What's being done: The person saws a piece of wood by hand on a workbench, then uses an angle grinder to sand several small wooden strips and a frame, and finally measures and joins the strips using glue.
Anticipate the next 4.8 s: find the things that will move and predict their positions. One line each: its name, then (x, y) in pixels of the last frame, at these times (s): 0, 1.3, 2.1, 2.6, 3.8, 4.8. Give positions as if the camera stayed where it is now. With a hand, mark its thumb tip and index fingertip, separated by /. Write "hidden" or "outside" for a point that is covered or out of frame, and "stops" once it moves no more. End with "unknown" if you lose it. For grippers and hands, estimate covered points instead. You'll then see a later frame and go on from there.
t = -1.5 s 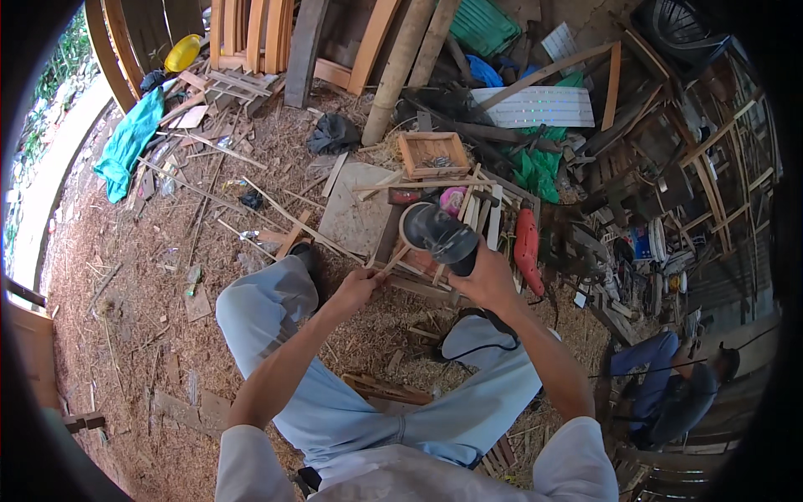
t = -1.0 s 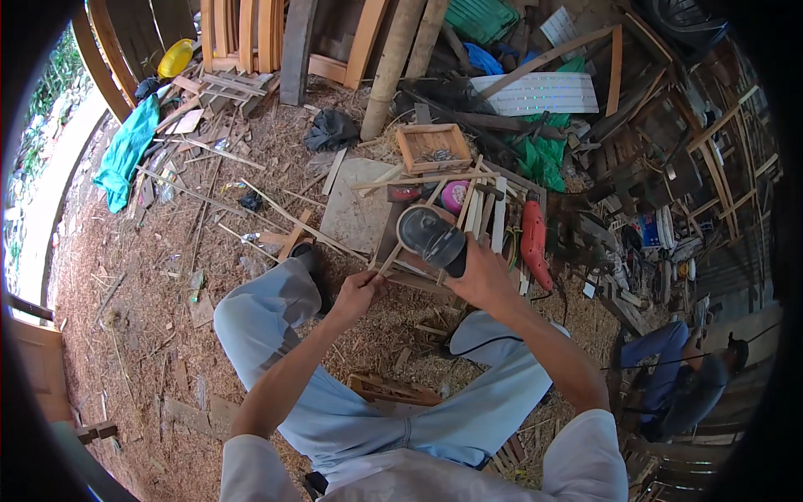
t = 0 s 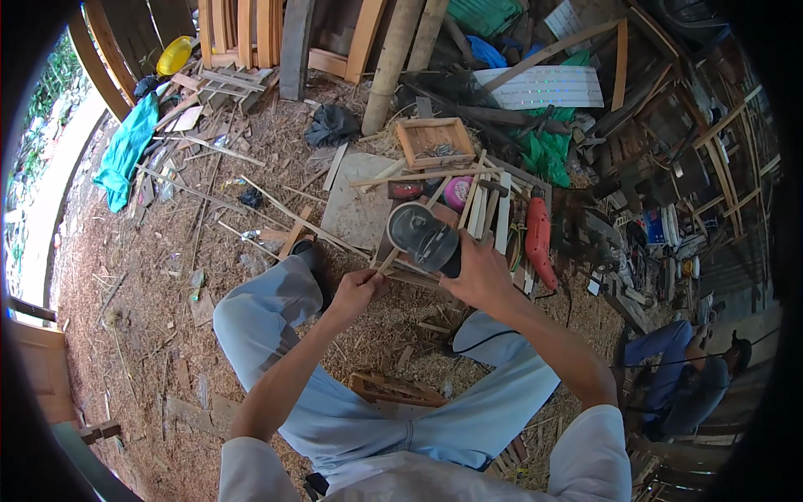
black angle grinder: (430, 242) (442, 226) (484, 171) (446, 238) (487, 178) (557, 225)
long thin wooden stick: (393, 256) (394, 246) (412, 224) (394, 251) (417, 232) (428, 197)
left hand: (380, 271)/(386, 282) (375, 271)/(380, 276) (374, 273)/(373, 274) (379, 273)/(379, 265) (382, 279)/(380, 274) (410, 211)/(411, 200)
right hand: (449, 270)/(463, 227) (456, 260)/(467, 217) (495, 200)/(512, 168) (463, 271)/(479, 232) (498, 208)/(513, 180) (542, 238)/(554, 229)

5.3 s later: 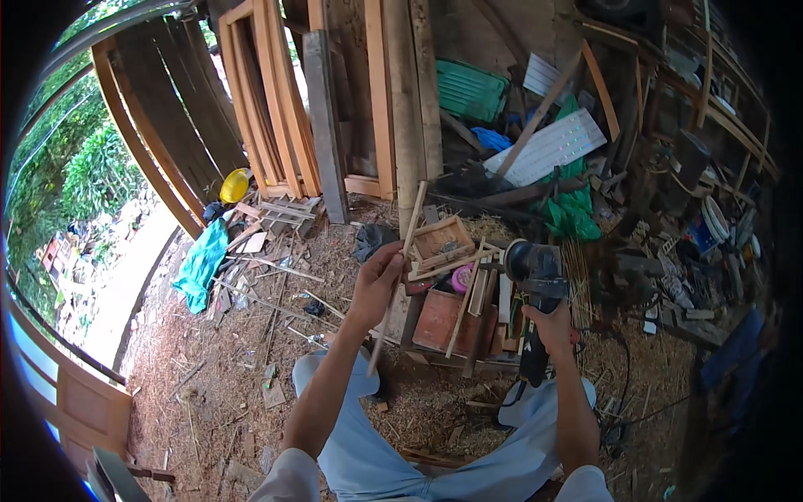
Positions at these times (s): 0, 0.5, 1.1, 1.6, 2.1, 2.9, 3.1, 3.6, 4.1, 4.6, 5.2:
black angle grinder: (540, 286) (538, 287) (536, 285) (530, 285) (527, 288) (534, 288) (535, 288) (538, 288) (535, 286) (557, 281) (603, 289)
long thin wooden stick: (399, 270) (394, 284) (417, 302) (414, 319) (451, 311) (427, 321) (439, 313) (441, 317) (436, 317) (440, 308) (440, 308)
long thin wooden stick: (465, 299) (465, 299) (465, 299) (465, 299) (462, 302) (455, 318) stops
left hand: (404, 255)/(414, 246) (393, 245)/(412, 244) (413, 310)/(418, 305) (412, 325)/(418, 327) (449, 338)/(440, 333) (425, 323)/(425, 320) (440, 306)/(437, 302) (446, 308)/(445, 298) (441, 309)/(439, 300) (527, 376)/(529, 355) (550, 364)/(550, 371)
right hand: (527, 305)/(543, 287) (525, 305)/(540, 287) (522, 306)/(540, 288) (515, 303)/(533, 285) (512, 307)/(527, 289) (519, 306)/(535, 287) (520, 304)/(535, 287) (524, 304)/(538, 289) (520, 305)/(535, 289) (540, 291)/(553, 284) (584, 292)/(599, 286)

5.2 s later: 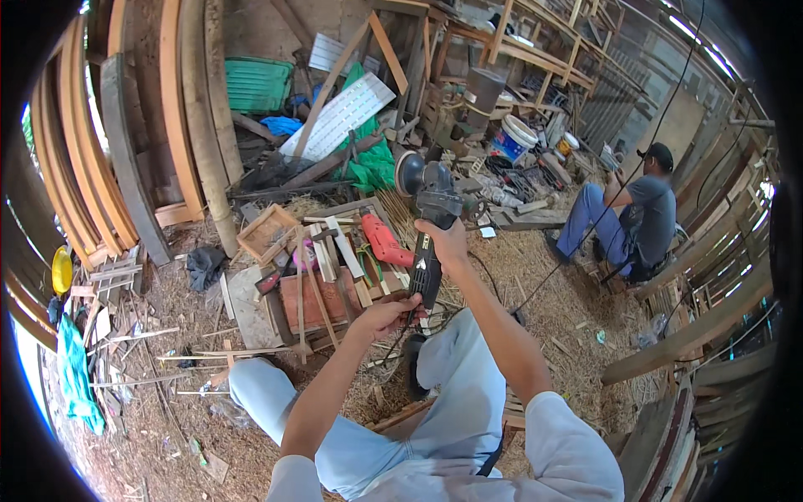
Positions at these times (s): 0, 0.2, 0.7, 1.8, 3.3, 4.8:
black angle grinder: (434, 211) (459, 214) (468, 278) (462, 288) hidden (438, 272)
long thin wooden stick: (301, 295) (301, 295) (301, 295) (301, 295) (306, 303) (303, 271)
long dark metal file: (344, 289) (344, 289) (344, 289) (344, 289) (346, 284) (370, 258)
left hand: (419, 290)/(423, 297) (456, 283)/(447, 278) (467, 317)/(450, 309) (437, 322)/(436, 313) (296, 286)/(290, 283) (319, 292)/(295, 273)
right hand: (419, 219)/(429, 210) (446, 226)/(453, 220) (459, 287)/(464, 290) (441, 302)/(449, 308) (347, 266)/(352, 260) (351, 229)/(359, 241)

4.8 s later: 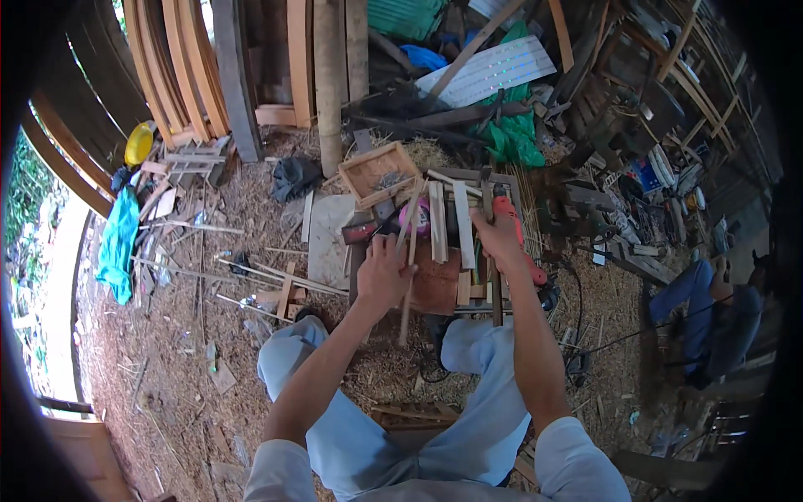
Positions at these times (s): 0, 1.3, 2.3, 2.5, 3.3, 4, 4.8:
long thin wooden stick: (404, 232) (392, 226) (395, 247) (397, 249) (402, 225) (391, 244) (391, 244)
long thin wooden stick: (409, 267) (402, 227) (396, 247) (399, 249) (408, 225) (397, 244) (397, 244)
long dark metal file: (492, 257) (527, 268) (472, 254) (479, 244) (506, 235) (483, 252) (483, 252)
left hand: (413, 262)/(394, 232) (434, 251)/(427, 232) (408, 269)/(411, 239) (405, 269)/(404, 242) (428, 256)/(425, 230) (434, 262)/(436, 241) (422, 258)/(426, 237)
right hand: (478, 207)/(481, 223) (507, 236)/(521, 227) (461, 224)/(474, 215) (476, 216)/(486, 209) (498, 218)/(506, 203) (486, 233)/(520, 223) (486, 226)/(490, 199)

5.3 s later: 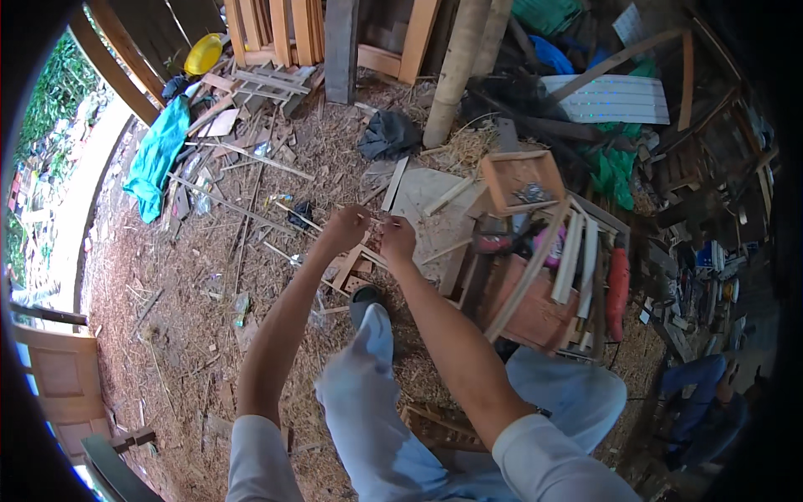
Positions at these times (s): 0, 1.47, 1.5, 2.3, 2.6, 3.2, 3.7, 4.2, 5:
flat pale wooden slat: (355, 213) (445, 134) (447, 134) (554, 228) (563, 219) (555, 215) (576, 226) (567, 214) (558, 223)
pair of short pale wooden strips: (383, 223) (599, 184) (650, 200) (720, 284) (706, 293) (679, 320) stops
green and yellow handled snips: (606, 310) (606, 310) (606, 310) (606, 310) (604, 304) (599, 291) (596, 283) (629, 269) (621, 265)
left hand: (366, 218)/(369, 214) (418, 183)/(421, 153) (428, 186)/(430, 153) (544, 260)/(551, 227) (542, 246)/(545, 220) (548, 233)/(548, 233) (567, 246)/(567, 242) (560, 237)/(565, 229) (554, 231)/(562, 224)
right hand: (389, 216)/(386, 217) (448, 172)/(445, 179) (461, 173)/(457, 180) (564, 244)/(562, 239) (583, 252)/(594, 245) (588, 296)/(590, 294) (589, 281)/(596, 282) (635, 283)/(634, 276) (605, 263)/(601, 240)

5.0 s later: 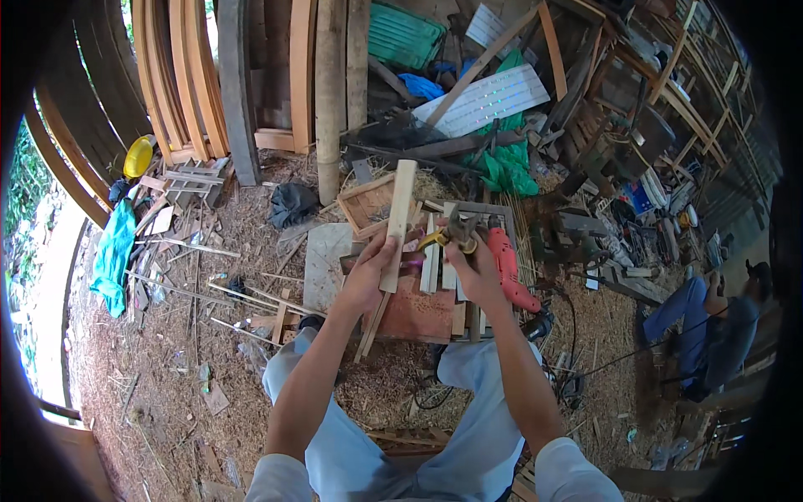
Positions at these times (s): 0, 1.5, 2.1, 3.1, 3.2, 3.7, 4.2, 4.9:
flat pale wooden slat: (398, 226) (396, 236) (415, 240) (398, 233) (400, 233) (403, 224) (397, 222) (391, 229)
green and yellow handled snips: (454, 236) (451, 242) (427, 254) (419, 245) (418, 250) (434, 274) (460, 273) (436, 261)
left hand: (392, 233)/(406, 226) (388, 258)/(395, 261) (405, 263)/(408, 267) (378, 233)/(398, 267) (380, 235)/(401, 268) (385, 247)/(394, 250) (378, 241)/(397, 250) (371, 241)/(388, 253)
right hand: (451, 243)/(450, 226) (433, 262)/(445, 244) (448, 266)/(451, 246) (434, 274)/(438, 231) (432, 273)/(438, 234) (420, 268)/(430, 250) (458, 267)/(441, 261) (441, 273)/(448, 247)

